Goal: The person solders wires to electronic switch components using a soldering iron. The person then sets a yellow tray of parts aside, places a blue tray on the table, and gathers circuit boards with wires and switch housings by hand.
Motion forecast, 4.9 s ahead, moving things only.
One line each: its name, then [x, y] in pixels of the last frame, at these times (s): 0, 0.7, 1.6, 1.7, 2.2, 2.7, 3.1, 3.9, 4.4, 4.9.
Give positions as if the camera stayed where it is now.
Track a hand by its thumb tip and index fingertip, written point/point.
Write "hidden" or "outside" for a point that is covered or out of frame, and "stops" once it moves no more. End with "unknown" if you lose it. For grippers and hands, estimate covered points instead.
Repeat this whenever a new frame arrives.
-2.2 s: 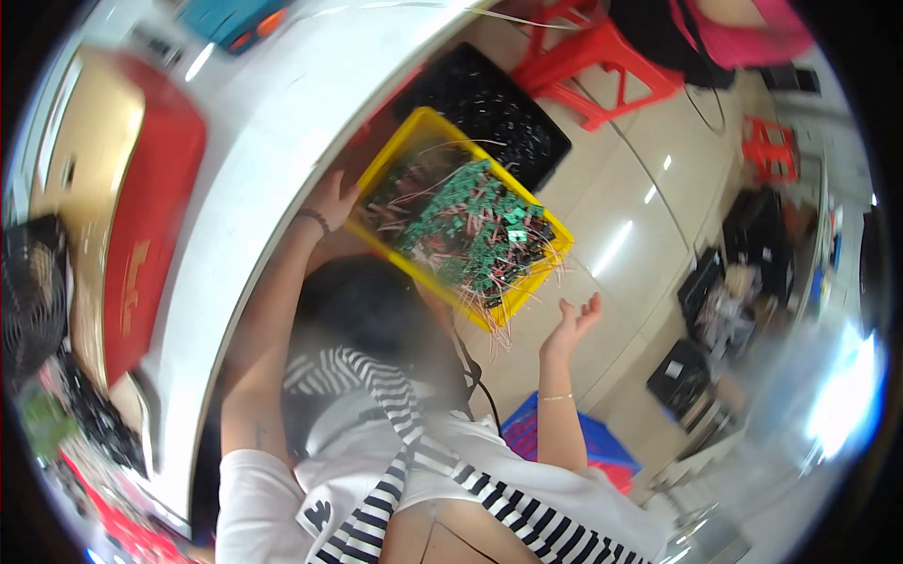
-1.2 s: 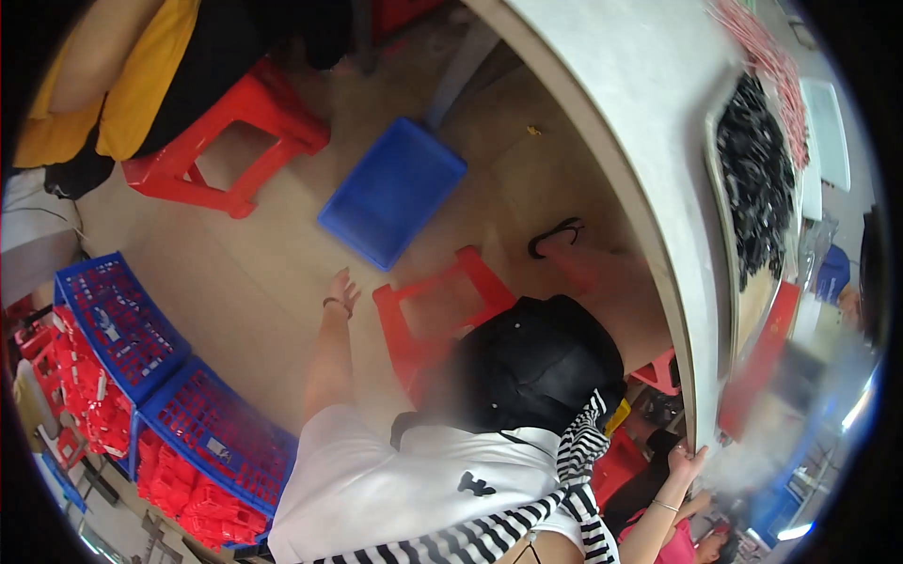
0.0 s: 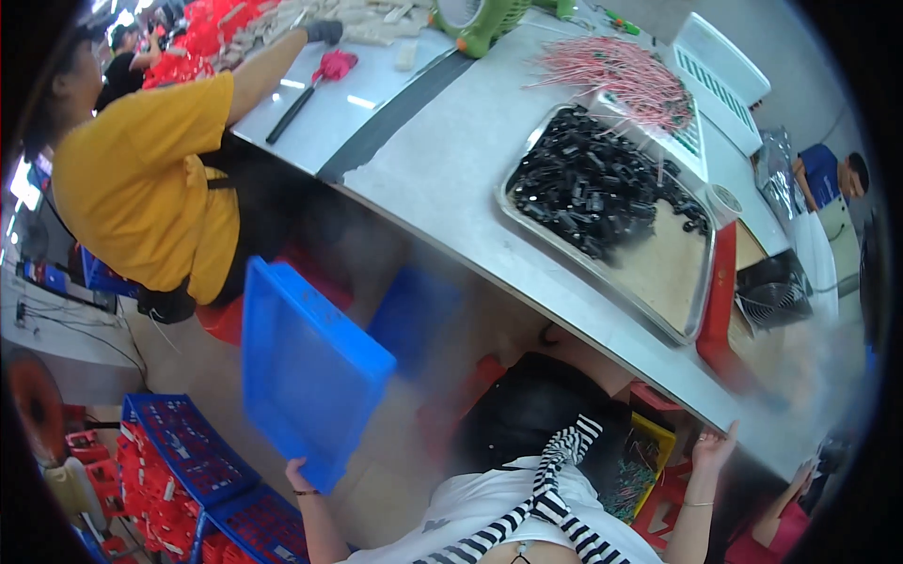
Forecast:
blue plastic tray: [308, 374] [422, 153] [492, 115] stops
teal soldering gun: [774, 388] [774, 388] [774, 388] [774, 388] [774, 388] [774, 388] [772, 380] [775, 426] [790, 463] [774, 468]
black switch housing: hidden hidden hidden hidden hidden hidden hidden [663, 286] [724, 300] [743, 350]
left hand: [302, 456]/[303, 437] [332, 239]/[333, 227] [662, 286]/[685, 274] [691, 222]/[699, 210] [666, 175]/[659, 163] [679, 185]/[681, 183] [674, 308]/[689, 295] [649, 293]/[665, 283] [713, 303]/[719, 294] [732, 351]/[736, 344]
right hand: [739, 419]/[728, 415] [725, 424]/[715, 414] [718, 425]/[714, 416] [719, 424]/[716, 414] [715, 422]/[713, 415] [736, 462]/[752, 461] [762, 425]/[778, 388] [750, 451]/[764, 430] [758, 471]/[774, 450] [738, 483]/[754, 462]

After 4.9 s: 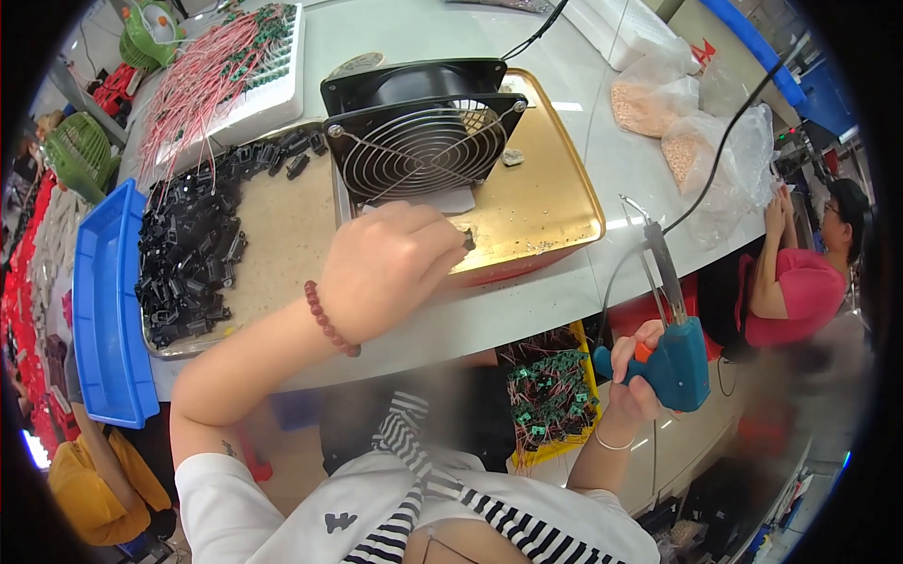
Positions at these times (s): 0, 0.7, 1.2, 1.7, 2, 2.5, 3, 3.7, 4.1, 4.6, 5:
teal soldering gun: [676, 361] [656, 374] [641, 378] [638, 387] [639, 392] [638, 389] [632, 378] [633, 377] [633, 379] [636, 380] [636, 386]
black switch housing: hidden [310, 152] [413, 248] [403, 251] stops
left hand: [449, 256]/[446, 243] [308, 164]/[301, 158] [391, 260]/[393, 243] [352, 242]/[354, 227] [183, 117]/[183, 110] [172, 138]/[167, 138] [183, 130]/[173, 132] [168, 123]/[166, 124] [172, 126]/[174, 124] [71, 132]/[75, 129] [59, 101]/[60, 97]
right hand: [635, 383]/[651, 333] [616, 380]/[636, 340] [605, 389]/[627, 348] [605, 391]/[627, 352] [606, 397]/[625, 359] [605, 395]/[622, 358] [599, 389]/[614, 346] [598, 389]/[614, 343] [598, 390]/[613, 345] stops

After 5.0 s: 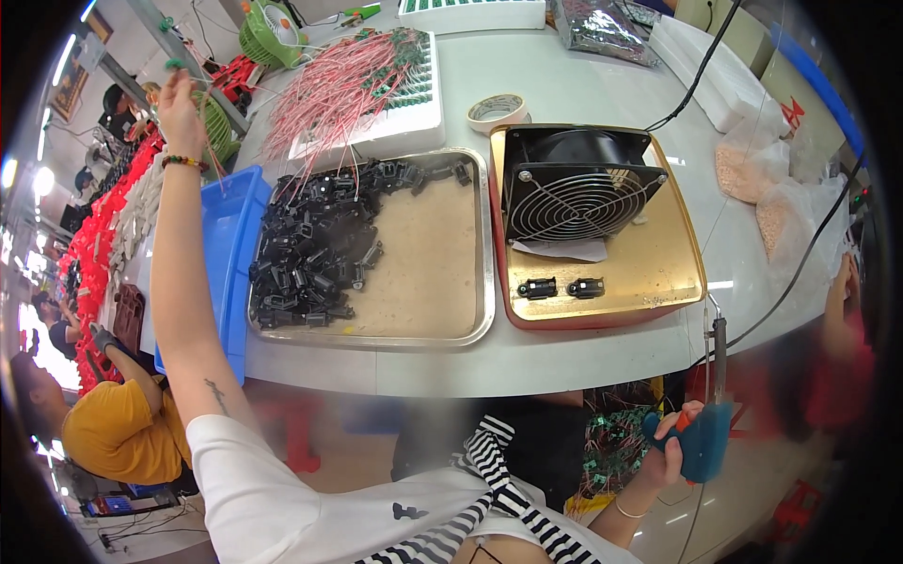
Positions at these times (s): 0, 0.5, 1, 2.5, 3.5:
green circuit board with red and white wires: [175, 66] [282, 49] [367, 75] [266, 132] [366, 264]
left hand: [179, 76]/[180, 73] [276, 57]/[277, 53] [340, 84]/[339, 79] [285, 125]/[286, 123] [391, 272]/[389, 265]

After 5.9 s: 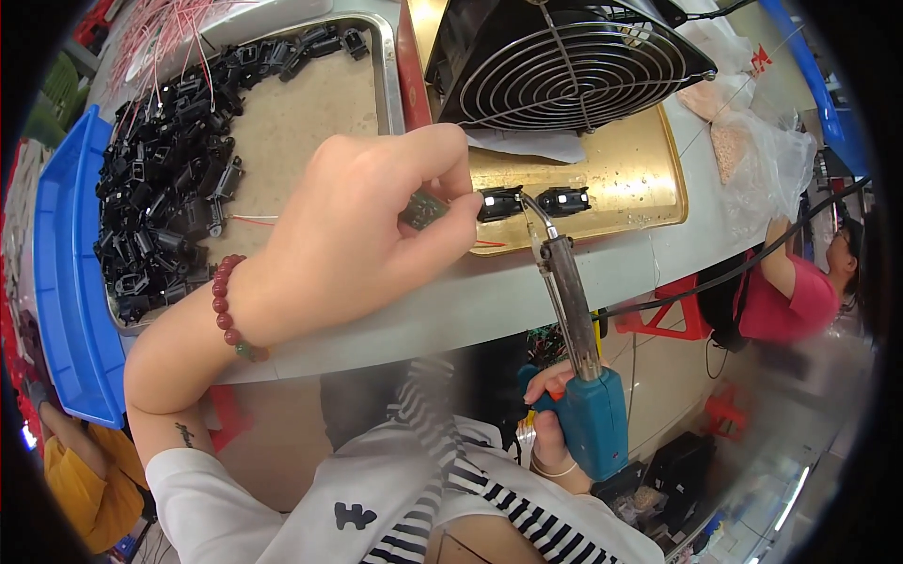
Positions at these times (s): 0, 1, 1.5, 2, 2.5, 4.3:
left hand: [462, 205]/[442, 199] [460, 202]/[455, 196] [461, 200]/[458, 196] [463, 201]/[462, 197] [459, 240]/[456, 199] unknown
right hand: [529, 419]/[538, 398] [526, 416]/[532, 402] [536, 419]/[568, 376] [538, 422]/[568, 379] [550, 418]/[576, 376] [532, 405]/[554, 376]

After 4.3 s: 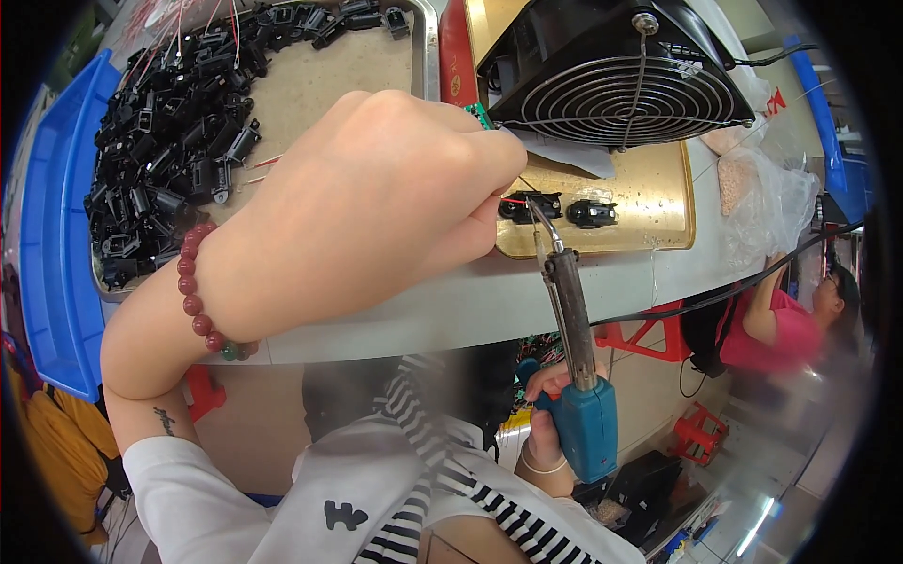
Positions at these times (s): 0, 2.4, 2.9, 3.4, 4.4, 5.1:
teal soldering gun: [586, 424] [591, 424] [587, 423] [587, 423] [608, 426] [623, 416]
black switch housing: [531, 207] [531, 207] [531, 207] [531, 207] [531, 207] [510, 201]
green circuit board with red and white wires: hidden hidden [481, 116] [482, 116] hidden [472, 186]
right hand: [528, 411]/[553, 384] [539, 412]/[551, 389] [535, 410]/[548, 387] [537, 409]/[553, 380] [559, 420]/[580, 369] [581, 414]/[605, 368]

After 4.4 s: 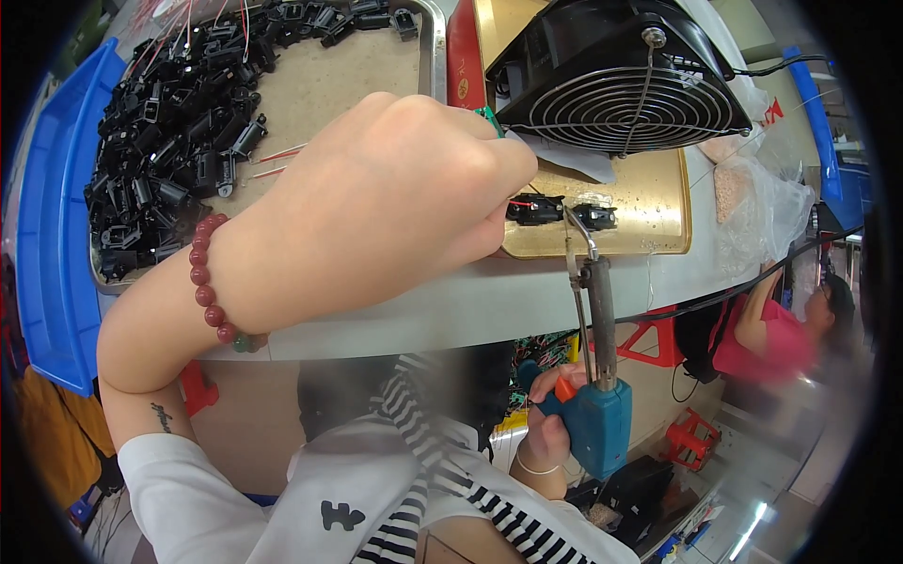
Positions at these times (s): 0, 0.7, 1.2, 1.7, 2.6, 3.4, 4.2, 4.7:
teal soldering gun: [597, 426] [613, 418] [610, 408] [626, 396] [619, 389] [636, 388] stops
black switch housing: [535, 209] [510, 204] [483, 197] [200, 256] [65, 311] hidden hidden hidden
green circuit board with red and white wires: hidden [467, 186] [446, 167] hidden hidden hidden hidden hidden
right hand: [549, 419]/[571, 370] [571, 414]/[596, 370] [575, 408]/[596, 358] [588, 392]/[611, 346] [579, 395]/[610, 345] [604, 400]/[618, 356] stops

